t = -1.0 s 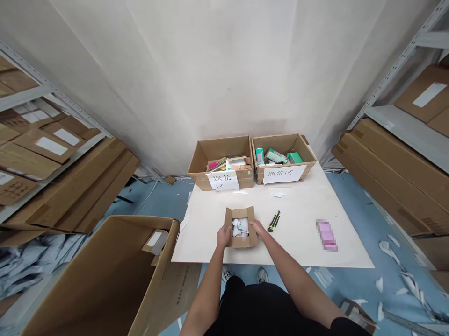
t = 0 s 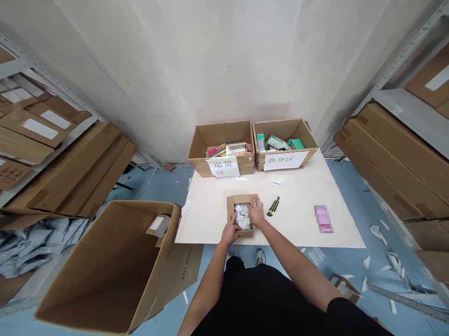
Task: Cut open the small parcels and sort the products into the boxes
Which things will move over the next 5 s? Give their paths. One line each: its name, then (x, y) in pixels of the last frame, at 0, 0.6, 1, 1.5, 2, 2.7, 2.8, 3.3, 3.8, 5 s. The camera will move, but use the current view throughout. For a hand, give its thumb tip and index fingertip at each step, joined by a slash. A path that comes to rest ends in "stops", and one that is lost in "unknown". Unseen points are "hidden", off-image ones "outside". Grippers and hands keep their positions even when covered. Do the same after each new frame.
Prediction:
open small cardboard parcel: (243, 216) (239, 213) (230, 209) (230, 207) (231, 208) (231, 209) (233, 210) (233, 209) (231, 206) (202, 199)
white packing wrap: (243, 217) (243, 217) (243, 217) (237, 213) (225, 208) (205, 200) stops
green and white product box: hidden hidden hidden (232, 199) (232, 200) (231, 202) (232, 202) (231, 203) (225, 191) (240, 199)
left hand: (241, 236)/(241, 232) (236, 233)/(236, 232) (223, 227)/(225, 227) (226, 228)/(229, 212) (225, 230)/(230, 218) (224, 229)/(229, 220) (223, 230)/(229, 222) (224, 228)/(227, 225) (224, 221)/(229, 215) (230, 204)/(239, 193)
right hand: (251, 213)/(247, 205) (244, 200)/(244, 189) (237, 200)/(237, 188) (232, 216)/(227, 211) unknown

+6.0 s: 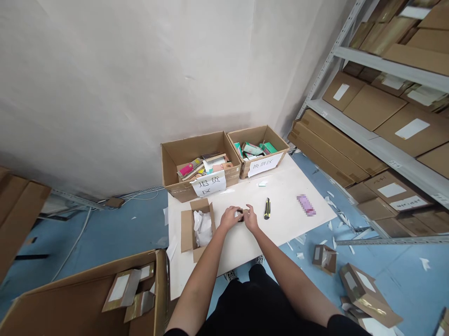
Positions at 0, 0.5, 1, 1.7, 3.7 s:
white bottle: hidden (238, 215) (241, 202) (245, 185) (266, 174)
left hand: (239, 214)/(240, 209) (238, 224)/(237, 207) unknown
right hand: (245, 213)/(245, 205) (239, 219)/(240, 212) (237, 202)/(242, 194) (243, 181)/(246, 174) (264, 188)/(270, 159)

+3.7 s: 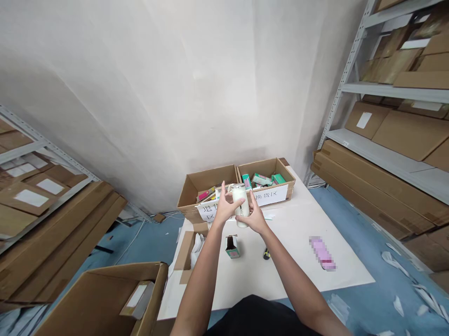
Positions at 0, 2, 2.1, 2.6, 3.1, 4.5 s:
white bottle: (241, 204) (232, 247) (231, 246) (232, 246) hidden hidden
left hand: (243, 198)/(224, 181) (234, 253)/(231, 239) (234, 250)/(230, 237) (229, 240)/(229, 237) (229, 242)/(229, 236) (229, 250)/(231, 237)
right hand: (237, 218)/(251, 191) (236, 243)/(237, 251) (237, 242)/(237, 250) (235, 247)/(235, 236) (233, 247)/(231, 242) (236, 251)/(238, 244)

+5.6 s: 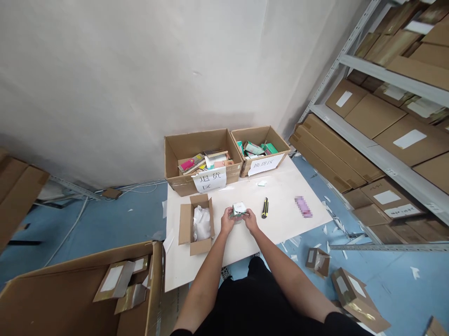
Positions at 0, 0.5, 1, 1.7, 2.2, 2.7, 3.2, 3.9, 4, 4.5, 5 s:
open small cardboard parcel: (198, 224) (198, 224) (198, 224) (198, 224) (203, 223) (230, 204) (330, 203) (338, 259) (338, 259) (338, 259) hidden
white packing wrap: (201, 223) (201, 223) (201, 223) (201, 223) (201, 223) (230, 209) (332, 206) (426, 284) hidden hidden hidden
green and white product box: (239, 211) (245, 171) (263, 146) stops
left hand: (237, 217)/(233, 209) (251, 173)/(246, 165) (268, 144)/(267, 134) (233, 178)/(231, 168) (203, 248)/(200, 240) (228, 227)/(229, 225) (326, 225)/(327, 225) (408, 272)/(414, 270) (397, 264)/(404, 262) (335, 226)/(342, 219) (202, 256)/(199, 239)
right hand: (242, 215)/(243, 213) (258, 170)/(258, 168) (282, 138)/(280, 133) (243, 175)/(240, 168) (210, 242)/(205, 234) (240, 223)/(237, 222) (339, 231)/(338, 226) (442, 299)/(445, 289) (433, 289)/(435, 281) (351, 223)/(349, 215) (214, 240)/(209, 228)

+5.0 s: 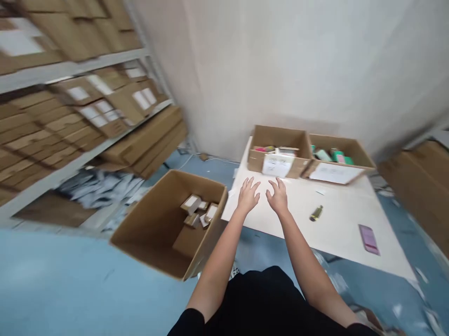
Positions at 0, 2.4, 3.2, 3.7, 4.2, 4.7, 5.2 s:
sealed small parcel with white label: hidden (213, 218) (185, 192) (260, 186) (280, 204) (284, 193) (285, 196)
left hand: (257, 194)/(259, 183) (211, 226)/(207, 225) (177, 204)/(175, 198) (247, 188)/(250, 181) (272, 207)/(264, 195) (283, 195)/(278, 184) (284, 205)/(279, 188)
right hand: (267, 191)/(267, 182) (217, 210)/(214, 209) (197, 185)/(194, 181) (273, 190)/(274, 185) (292, 217)/(292, 208) (297, 203)/(297, 196) (317, 208)/(319, 201)

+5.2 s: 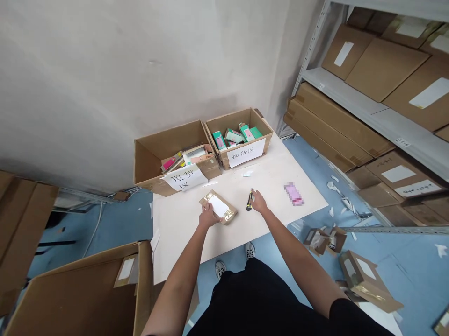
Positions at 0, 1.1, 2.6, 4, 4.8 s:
black and yellow utility knife: (250, 200) (216, 200) (234, 217) (246, 213) (250, 207)
left hand: (221, 219)/(210, 203) (223, 223)/(210, 203) (223, 220)/(210, 203) (231, 216)/(217, 211) (231, 215)/(227, 205)
right hand: (251, 201)/(251, 191) (220, 212)/(214, 198) (242, 228)/(235, 219) (245, 221)/(244, 209) (249, 209)/(253, 211)

